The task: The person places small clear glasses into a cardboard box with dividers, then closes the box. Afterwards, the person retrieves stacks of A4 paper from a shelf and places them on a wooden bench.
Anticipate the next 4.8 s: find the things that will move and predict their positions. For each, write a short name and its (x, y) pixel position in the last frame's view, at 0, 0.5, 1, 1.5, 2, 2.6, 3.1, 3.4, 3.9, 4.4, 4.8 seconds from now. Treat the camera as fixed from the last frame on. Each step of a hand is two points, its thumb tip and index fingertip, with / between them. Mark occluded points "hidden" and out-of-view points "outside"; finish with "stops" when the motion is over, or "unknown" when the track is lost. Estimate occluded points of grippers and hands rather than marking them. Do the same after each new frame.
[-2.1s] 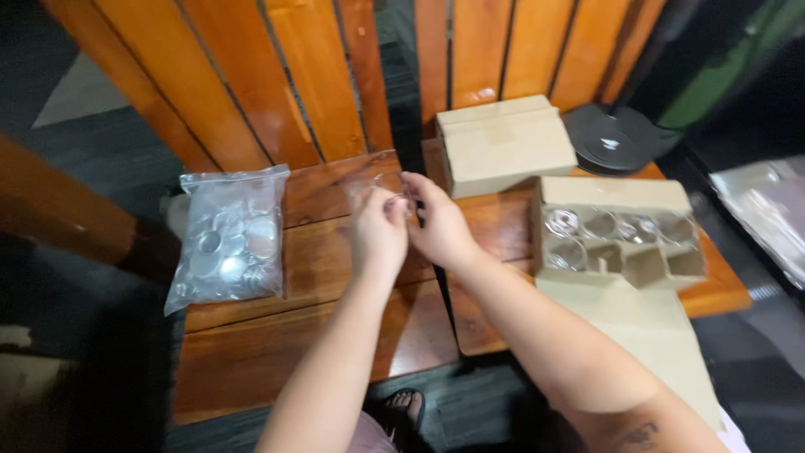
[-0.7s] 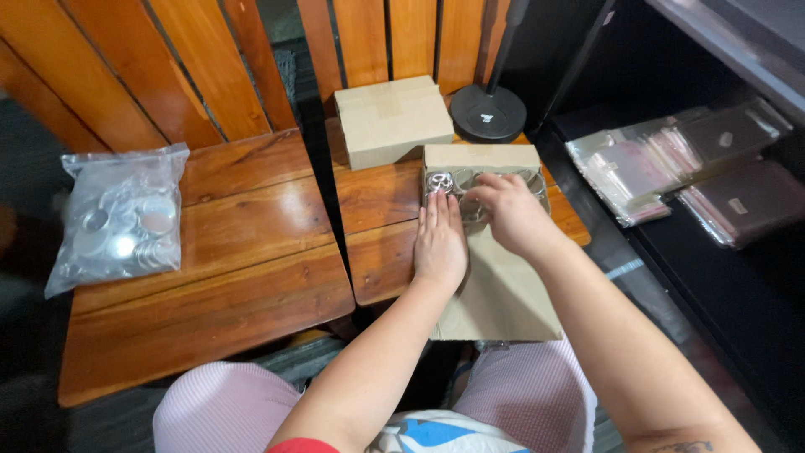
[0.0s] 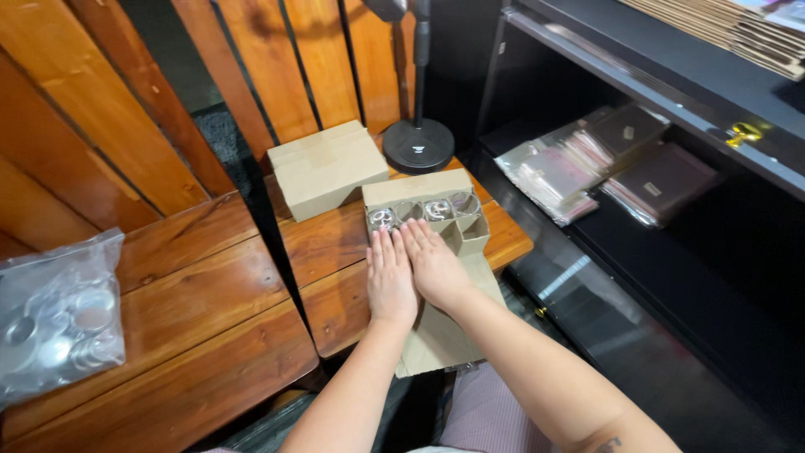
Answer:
cardboard box with dividers: (428, 229) (428, 229) (427, 235) (424, 236) (426, 232) (426, 231) (423, 218) (426, 218) (363, 260) (187, 246) (170, 234)
left hand: (403, 263)/(397, 234) (397, 279)/(380, 249) (381, 281)/(380, 251) (395, 273)/(381, 242) (428, 265)/(439, 215) (353, 211)/(361, 197) (393, 235)/(353, 218) (400, 223)/(367, 215) (313, 271)/(291, 269) (131, 258)/(113, 263) (119, 244)/(102, 245)
right hand: (416, 257)/(402, 229) (526, 295)/(525, 275) (507, 334)/(497, 317) (518, 339)/(499, 310) (508, 333)/(501, 312) (493, 250)/(507, 245) (464, 199)/(473, 194) (456, 201)/(465, 191) (406, 243)/(409, 224) (230, 221)/(238, 204) (202, 212)/(213, 196)

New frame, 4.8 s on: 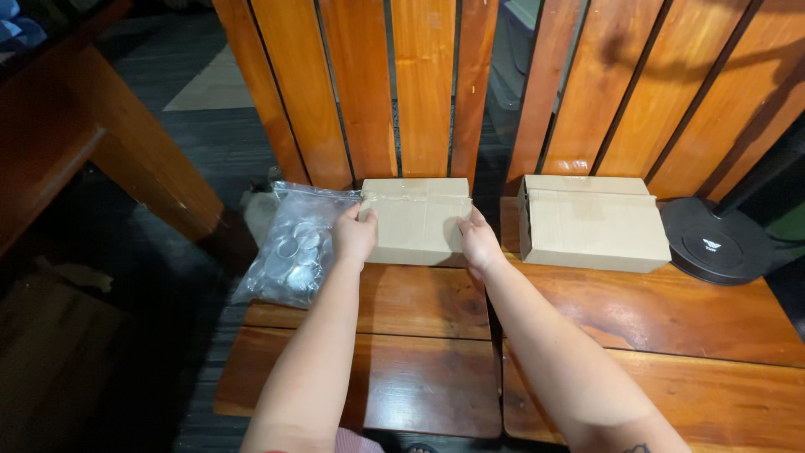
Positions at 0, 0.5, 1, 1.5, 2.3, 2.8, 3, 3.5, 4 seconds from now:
closed taped cardboard box: (591, 223) (591, 223) (591, 223) (590, 221) (605, 229) (609, 244) (614, 244) (560, 239) (400, 222)
left hand: (375, 212)/(360, 205) (367, 209)/(366, 211) (369, 219)/(364, 206) (529, 215)/(520, 193) (579, 229)/(539, 214) (562, 234)/(513, 221) (581, 231)/(548, 214) (517, 230)/(475, 222) (366, 216)/(349, 211)
right hand: (457, 217)/(466, 202) (451, 224)/(456, 202) (443, 219)/(451, 203) (648, 231)/(667, 219) (644, 239)/(650, 238) (648, 243)/(668, 235) (636, 247)/(656, 234) (606, 252)/(619, 224) (440, 219)/(460, 195)

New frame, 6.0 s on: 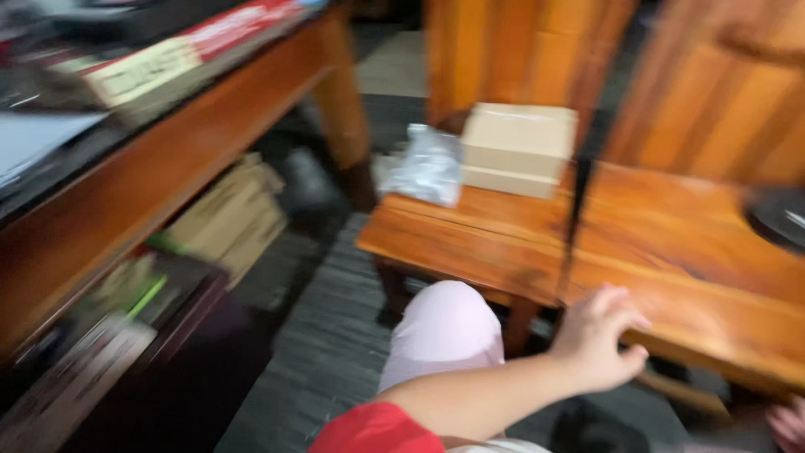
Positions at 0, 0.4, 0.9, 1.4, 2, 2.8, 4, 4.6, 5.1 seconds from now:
left hand: (641, 353)/(645, 326) (777, 452)/(793, 416) outside outside outside outside unknown
right hand: (798, 415)/(788, 397) outside outside outside outside outside unknown

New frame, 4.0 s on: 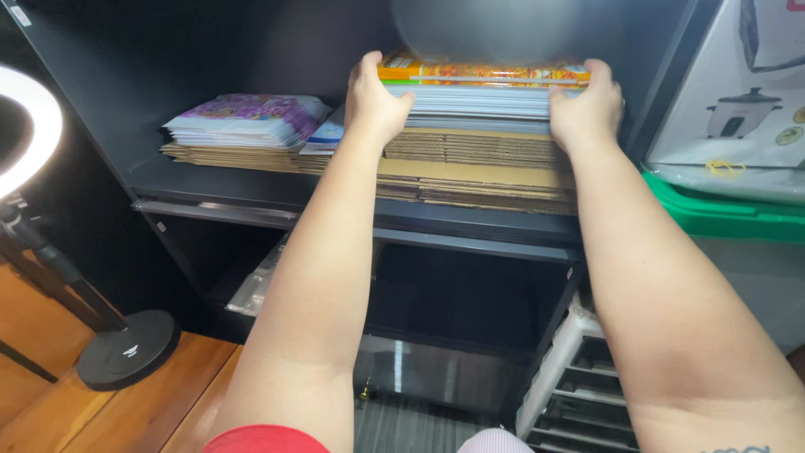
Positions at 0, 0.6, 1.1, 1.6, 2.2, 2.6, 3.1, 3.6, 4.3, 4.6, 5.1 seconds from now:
orange A4 photo paper pack: (483, 72) (479, 70) (481, 69) (476, 70) (479, 72) (484, 80) (487, 91) (485, 108) (259, 283) (118, 400) outside
left hand: (408, 94)/(380, 57) (413, 99)/(377, 59) (413, 102)/(375, 67) (398, 94)/(369, 72) (382, 76)/(358, 78) (353, 68)/(355, 88) (347, 83)/(364, 105) (362, 117)/(380, 130) (147, 368)/(154, 351) outside outside
right hand: (556, 85)/(588, 63) (542, 93)/(570, 66) (548, 90)/(573, 70) (553, 85)/(572, 74) (581, 75)/(599, 82) (585, 76)/(570, 100) (560, 95)/(551, 108) (537, 147)/(536, 132) (348, 319)/(350, 284) (219, 392)/(227, 372) outside

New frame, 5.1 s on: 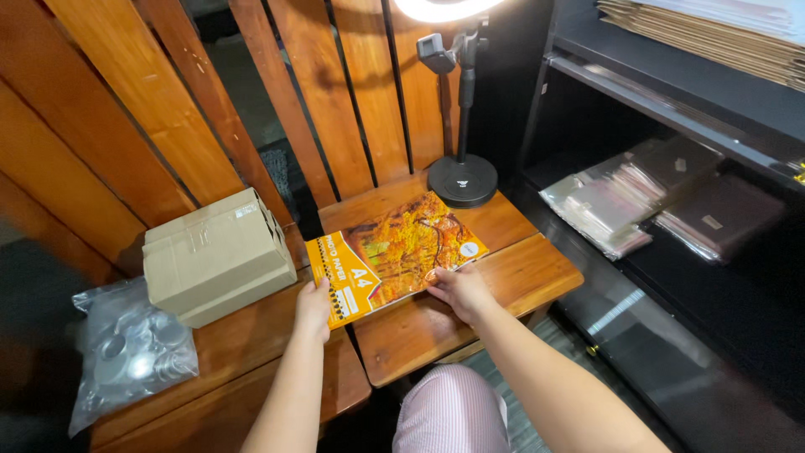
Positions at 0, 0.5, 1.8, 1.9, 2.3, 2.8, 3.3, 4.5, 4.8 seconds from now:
orange A4 photo paper pack: (395, 255) (410, 283) (415, 281) (421, 279) (476, 241) stops
left hand: (328, 275)/(331, 276) (357, 308)/(334, 303) (414, 318)/(405, 300) (419, 316)/(412, 297) (552, 263)/(551, 234) outside outside outside outside
right hand: (437, 269)/(445, 264) (462, 293)/(472, 295) (490, 331)/(491, 303) (498, 330)/(494, 304) outside unknown

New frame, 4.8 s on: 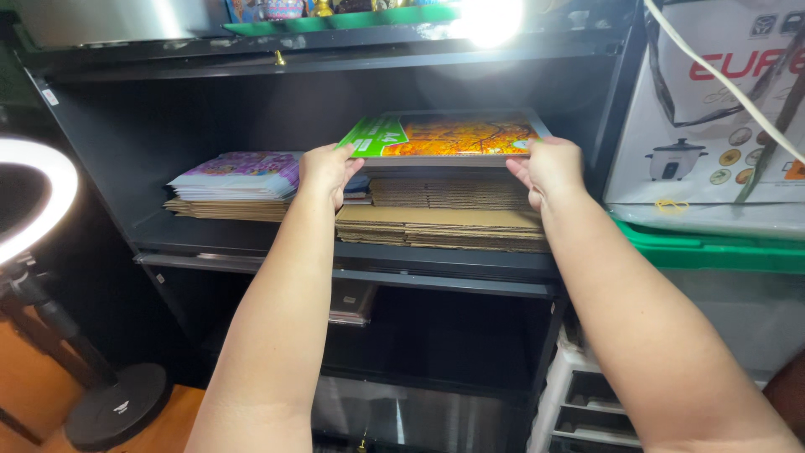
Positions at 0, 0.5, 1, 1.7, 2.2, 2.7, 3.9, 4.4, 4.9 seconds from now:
green A4 photo paper pack: (440, 137) (440, 142) (391, 159) (25, 444) outside outside outside outside outside
left hand: (352, 144)/(339, 148) (353, 147)/(343, 151) (293, 173)/(284, 159) outside outside outside outside outside unknown
right hand: (536, 141)/(548, 141) (535, 142)/(544, 148) (494, 160)/(499, 151) (221, 346)/(218, 325) outside outside outside outside outside/(240, 449)

